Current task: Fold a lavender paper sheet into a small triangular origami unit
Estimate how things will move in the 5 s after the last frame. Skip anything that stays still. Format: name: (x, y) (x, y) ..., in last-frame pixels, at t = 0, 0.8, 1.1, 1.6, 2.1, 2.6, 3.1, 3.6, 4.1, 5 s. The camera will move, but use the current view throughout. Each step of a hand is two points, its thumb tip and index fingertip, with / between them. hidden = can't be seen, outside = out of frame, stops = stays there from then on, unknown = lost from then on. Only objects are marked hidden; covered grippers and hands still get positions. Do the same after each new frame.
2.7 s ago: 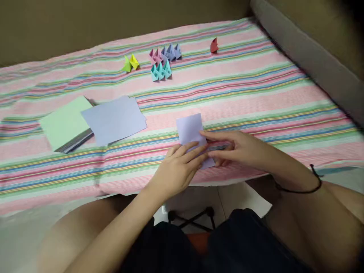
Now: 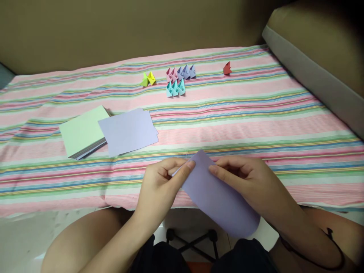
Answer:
lavender paper sheet: (217, 194) (218, 197) (217, 195) (215, 188) (215, 180) (216, 178) (217, 190) (216, 186) (216, 187) (223, 191)
left hand: (197, 161)/(200, 168) (195, 160)/(198, 172) (192, 158)/(193, 168) (191, 154)/(191, 165) (190, 169)/(205, 162) (192, 173)/(205, 160) (191, 158)/(189, 156) (191, 158)/(190, 157) (193, 161)/(189, 157) (194, 161)/(190, 158)
right hand: (209, 168)/(208, 178) (210, 166)/(206, 177) (210, 171)/(209, 180) (208, 166)/(207, 175) (205, 163)/(209, 170) (204, 163)/(213, 171) (207, 172)/(208, 179) (205, 167)/(205, 173) (206, 169)/(202, 171) (212, 169)/(210, 170)

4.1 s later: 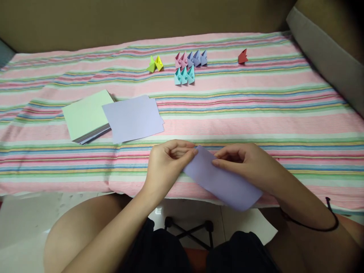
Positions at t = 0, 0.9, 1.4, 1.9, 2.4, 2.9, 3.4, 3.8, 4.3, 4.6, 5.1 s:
lavender paper sheet: (222, 180) (232, 185) (231, 186) (223, 183) (217, 176) (218, 172) (216, 169) stops
left hand: (200, 152)/(196, 148) (202, 152)/(198, 148) (202, 152)/(197, 148) (198, 149)/(196, 148) (194, 147)/(196, 146) (202, 169)/(204, 166) (198, 189)/(202, 171) (198, 189)/(203, 173) (192, 181)/(196, 168) (187, 173)/(190, 162) (172, 159)/(171, 149)
right hand: (213, 161)/(208, 164) (221, 162)/(218, 163) (221, 160)/(216, 168) (214, 159)/(213, 169) (211, 153)/(211, 163) (212, 152)/(211, 160) stops

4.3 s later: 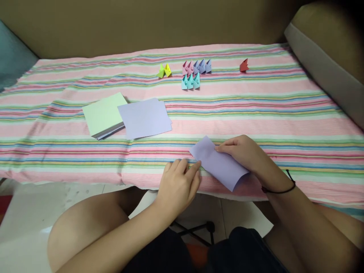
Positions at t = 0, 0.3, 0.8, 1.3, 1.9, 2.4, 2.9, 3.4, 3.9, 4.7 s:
lavender paper sheet: (219, 164) (219, 163) (219, 163) (219, 164) (219, 163) (219, 163) (219, 164) (218, 169) (232, 167) (218, 151)
left hand: (198, 173)/(201, 162) (193, 166)/(195, 158) (179, 154)/(178, 146) (197, 167)/(199, 157) (200, 157)/(198, 150) (191, 151)/(198, 151) (190, 152)/(198, 150) (207, 145)/(207, 137) (219, 157)/(220, 149) (214, 179)/(214, 182)
right hand: (216, 148)/(217, 155) (216, 148)/(216, 155) (216, 148)/(217, 155) (215, 148)/(219, 157) (215, 148)/(218, 156) (215, 148)/(219, 156) (215, 149)/(217, 156) (217, 152)/(212, 158) (243, 165)/(234, 164) (232, 160)/(223, 160)

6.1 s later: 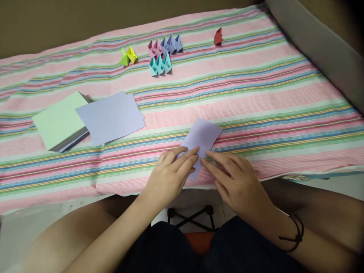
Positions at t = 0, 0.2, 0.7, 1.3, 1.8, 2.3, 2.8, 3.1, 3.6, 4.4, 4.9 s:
left hand: (191, 169)/(200, 156) (188, 169)/(203, 154) (196, 170)/(207, 151) unknown
right hand: (217, 172)/(203, 161) (219, 171)/(207, 157) (226, 157)/(217, 141) (226, 157)/(216, 143) (228, 156)/(217, 143) (215, 172)/(205, 160) stops

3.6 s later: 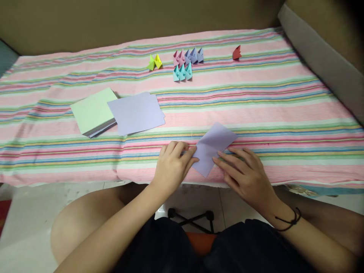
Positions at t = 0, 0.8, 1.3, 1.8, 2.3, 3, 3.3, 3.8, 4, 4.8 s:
left hand: (197, 158)/(196, 148) (195, 157)/(198, 145) (195, 156)/(202, 138) (194, 155)/(199, 142) (193, 157)/(197, 145) (188, 157)/(190, 155) unknown
right hand: (224, 170)/(214, 160) (224, 171)/(214, 160) (224, 170)/(215, 160) (224, 170)/(214, 160) (224, 170)/(214, 159) (224, 169)/(214, 159) (224, 169)/(215, 159) (224, 170)/(214, 159) (225, 170)/(215, 158) (226, 164)/(219, 150)

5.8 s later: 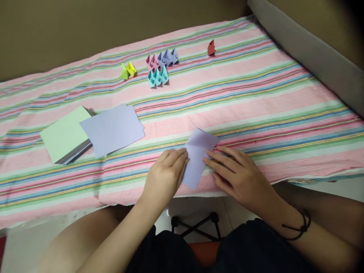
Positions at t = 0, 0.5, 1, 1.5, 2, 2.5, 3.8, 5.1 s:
lavender paper sheet: (197, 156) (197, 157) (197, 157) (197, 157) (195, 159) (194, 159) (187, 159) (175, 136)
left hand: (187, 163)/(191, 155) (183, 161)/(192, 148) (182, 162)/(193, 148) (181, 163)/(194, 145) (180, 159)/(200, 138) (190, 150)/(184, 144) (174, 147)/(181, 150) (181, 142)/(182, 138)
right hand: (215, 172)/(204, 160) (215, 173)/(204, 161) (215, 172)/(204, 161) (214, 172)/(205, 160) (214, 172)/(204, 161) (231, 142)/(224, 134) (194, 143)/(194, 150) (195, 134)/(190, 135)

